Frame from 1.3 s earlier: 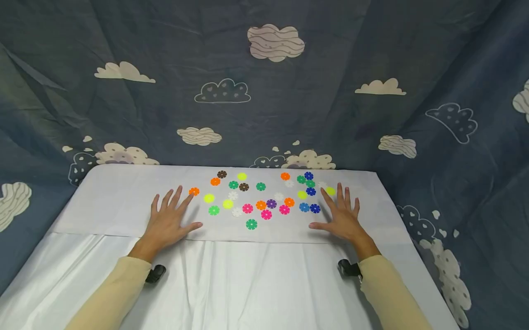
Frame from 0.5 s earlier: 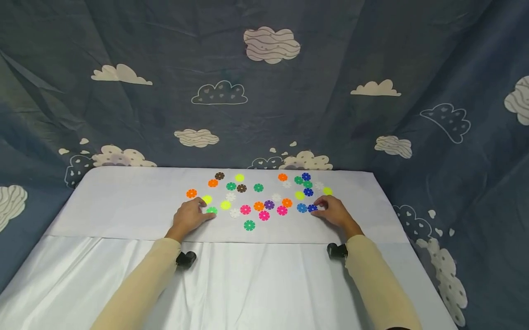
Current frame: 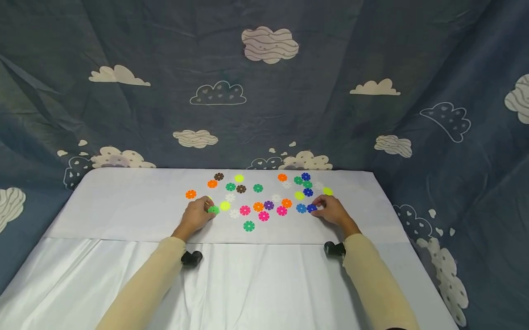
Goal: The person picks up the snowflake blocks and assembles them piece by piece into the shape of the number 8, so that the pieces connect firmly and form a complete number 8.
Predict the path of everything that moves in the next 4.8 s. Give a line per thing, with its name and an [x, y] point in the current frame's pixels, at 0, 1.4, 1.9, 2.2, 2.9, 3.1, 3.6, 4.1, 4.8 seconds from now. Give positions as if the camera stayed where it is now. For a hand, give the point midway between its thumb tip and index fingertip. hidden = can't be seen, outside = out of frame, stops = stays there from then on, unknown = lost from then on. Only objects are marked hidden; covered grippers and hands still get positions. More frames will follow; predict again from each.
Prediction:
light green snowflake block: [213, 210] [221, 206] [225, 206] [227, 207] [227, 210] [229, 214] [227, 222] stops
dark blue snowflake block: [312, 208] [253, 196] [233, 197] [232, 200] [232, 203] [234, 205] [228, 210] stops
pink snowflake block: [264, 216] [264, 216] [264, 216] [264, 216] [264, 216] [264, 216] [264, 216] [263, 216] [253, 208]
left hand: [222, 210] [228, 204] [231, 201] [233, 202] [234, 204] [239, 206] stops
right hand: [319, 207] [264, 195] [243, 196] [243, 198] [241, 200] [243, 204] [261, 207] [271, 216] [259, 205]

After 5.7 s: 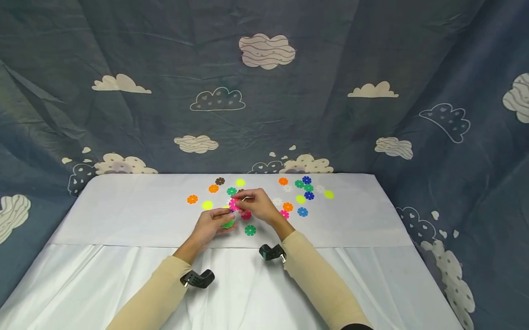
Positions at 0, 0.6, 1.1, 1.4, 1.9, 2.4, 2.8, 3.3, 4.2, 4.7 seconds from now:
light green snowflake block: [229, 224] [230, 226] [235, 230] [234, 234] [231, 234] [230, 233] [232, 234] [232, 234] [231, 238] [234, 245]
dark blue snowflake block: [232, 214] [234, 218] [236, 221] [235, 226] [231, 225] [230, 224] [232, 224] [232, 226] [232, 229] [234, 235]
pink snowflake block: [234, 204] [235, 208] [236, 211] [236, 216] [231, 216] [230, 215] [231, 216] [232, 217] [234, 221] [235, 228]
pink snowflake block: [284, 214] [284, 214] [284, 214] [284, 214] [283, 214] [285, 214] [285, 216] [248, 209] [238, 215] [240, 220]
right hand: [243, 200] [243, 204] [245, 207] [246, 211] [288, 214] [291, 214] [291, 214] [256, 206] [247, 210] [248, 218]

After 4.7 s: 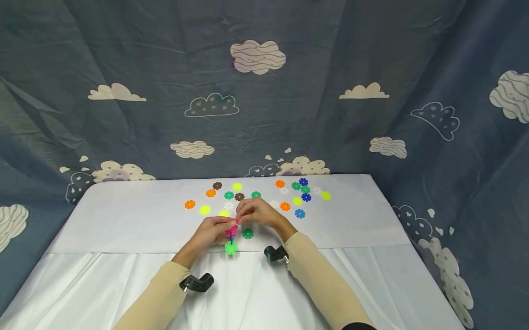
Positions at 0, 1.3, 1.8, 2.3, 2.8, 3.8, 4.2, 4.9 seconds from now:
light green snowflake block: [231, 247] [238, 244] [240, 245] [237, 248] [248, 246] [252, 246] [253, 244] [254, 240]
dark blue snowflake block: [231, 238] [233, 238] [235, 239] [233, 241] [241, 242] [244, 244] [245, 244] [246, 240]
pink snowflake block: [231, 231] [228, 231] [229, 232] [229, 234] [234, 238] stops
pink snowflake block: [236, 223] [228, 223] [229, 224] [229, 225] [231, 229] [230, 234] stops
teal green snowflake block: [248, 234] [236, 210] [230, 213] [229, 216] [228, 220] [227, 226] stops
right hand: [245, 220] [244, 206] [237, 209] [237, 211] [238, 214] [251, 218] [242, 214] [243, 216]

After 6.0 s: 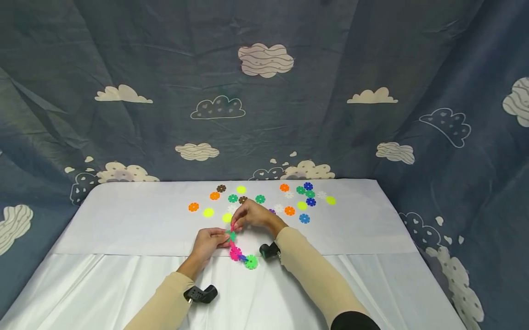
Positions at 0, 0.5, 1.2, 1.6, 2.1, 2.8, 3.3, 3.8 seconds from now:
light green snowflake block: [251, 262] [254, 259] [260, 246] stops
dark blue snowflake block: [243, 258] [246, 256] [252, 248] stops
pink snowflake block: [236, 254] [238, 253] [244, 248] stops
purple snowflake block: [272, 212] [272, 212] [272, 212] [270, 213] [265, 214] [232, 211] [230, 217] [231, 219]
right hand: [241, 225] [241, 225] [272, 210] [276, 212] [271, 210] [241, 207] [238, 213] [239, 214]

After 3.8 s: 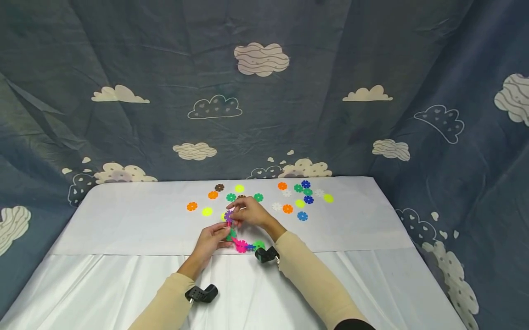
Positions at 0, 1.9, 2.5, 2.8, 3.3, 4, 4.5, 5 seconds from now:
light green snowflake block: [260, 246] [265, 238] [266, 234] [266, 234] [267, 234] [266, 234] [266, 238] [266, 243]
dark blue snowflake block: [250, 247] [259, 243] [261, 238] [260, 239] [261, 241] [261, 239] [260, 241] [260, 245]
pink snowflake block: [241, 247] [251, 246] [253, 242] [253, 243] [253, 244] [255, 242] [254, 244] [253, 249]
pink snowflake block: [235, 241] [243, 245] [245, 242] [245, 242] [245, 243] [246, 241] [245, 243] [245, 248]
teal green snowflake block: [231, 235] [236, 241] [237, 240] [237, 240] [237, 241] stops
pink snowflake block: [229, 225] [232, 233] [232, 233] [232, 233] [233, 234] [232, 233] [232, 236] [232, 238]
purple snowflake block: [229, 217] [228, 226] [227, 226] [228, 226] [229, 226] [229, 226] [228, 228] [230, 231]
orange snowflake block: [258, 215] [258, 215] [253, 215] [233, 215] [231, 217] [230, 217] [228, 219] [230, 222]
right hand: [237, 213] [274, 205] [258, 214] [242, 214] [239, 214] stops

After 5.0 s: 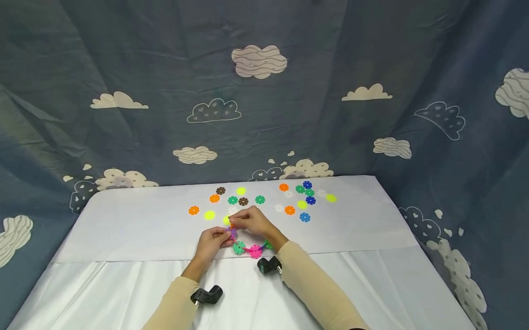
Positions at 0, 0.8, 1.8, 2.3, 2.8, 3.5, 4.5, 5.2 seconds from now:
light green snowflake block: [269, 245] [271, 235] [270, 233] hidden hidden hidden [271, 227] [271, 231]
dark blue snowflake block: [263, 247] [267, 241] [266, 240] [267, 241] [266, 242] [267, 245] [270, 235] [271, 236]
pink snowflake block: [255, 251] [261, 248] [261, 245] [262, 245] [260, 248] [260, 252] [266, 242] [268, 243]
pink snowflake block: [247, 250] [253, 249] [253, 247] [253, 247] [252, 249] [252, 253] [260, 246] [261, 247]
teal green snowflake block: [239, 247] [245, 250] [245, 248] [245, 248] [244, 249] [244, 252] [252, 250] [254, 250]
pink snowflake block: [235, 241] [239, 245] [239, 243] [239, 243] [239, 245] [238, 246] [245, 247] [245, 247]
purple snowflake block: [232, 234] [233, 241] [233, 239] [233, 239] [233, 239] [233, 242] [237, 244] [238, 245]
orange snowflake block: [231, 225] [231, 229] [231, 229] [231, 229] [230, 230] [232, 232] [233, 236] [233, 237]
orange snowflake block: [289, 210] hidden [245, 211] [232, 220] [231, 221] [231, 223] [231, 228] [231, 227]
white snowflake block: [279, 208] [279, 208] [279, 208] [279, 208] [279, 208] [279, 208] [279, 207] [238, 217]
right hand: [238, 219] [268, 206] [253, 209] [239, 215] [239, 216] [239, 219] [283, 208] [247, 216]

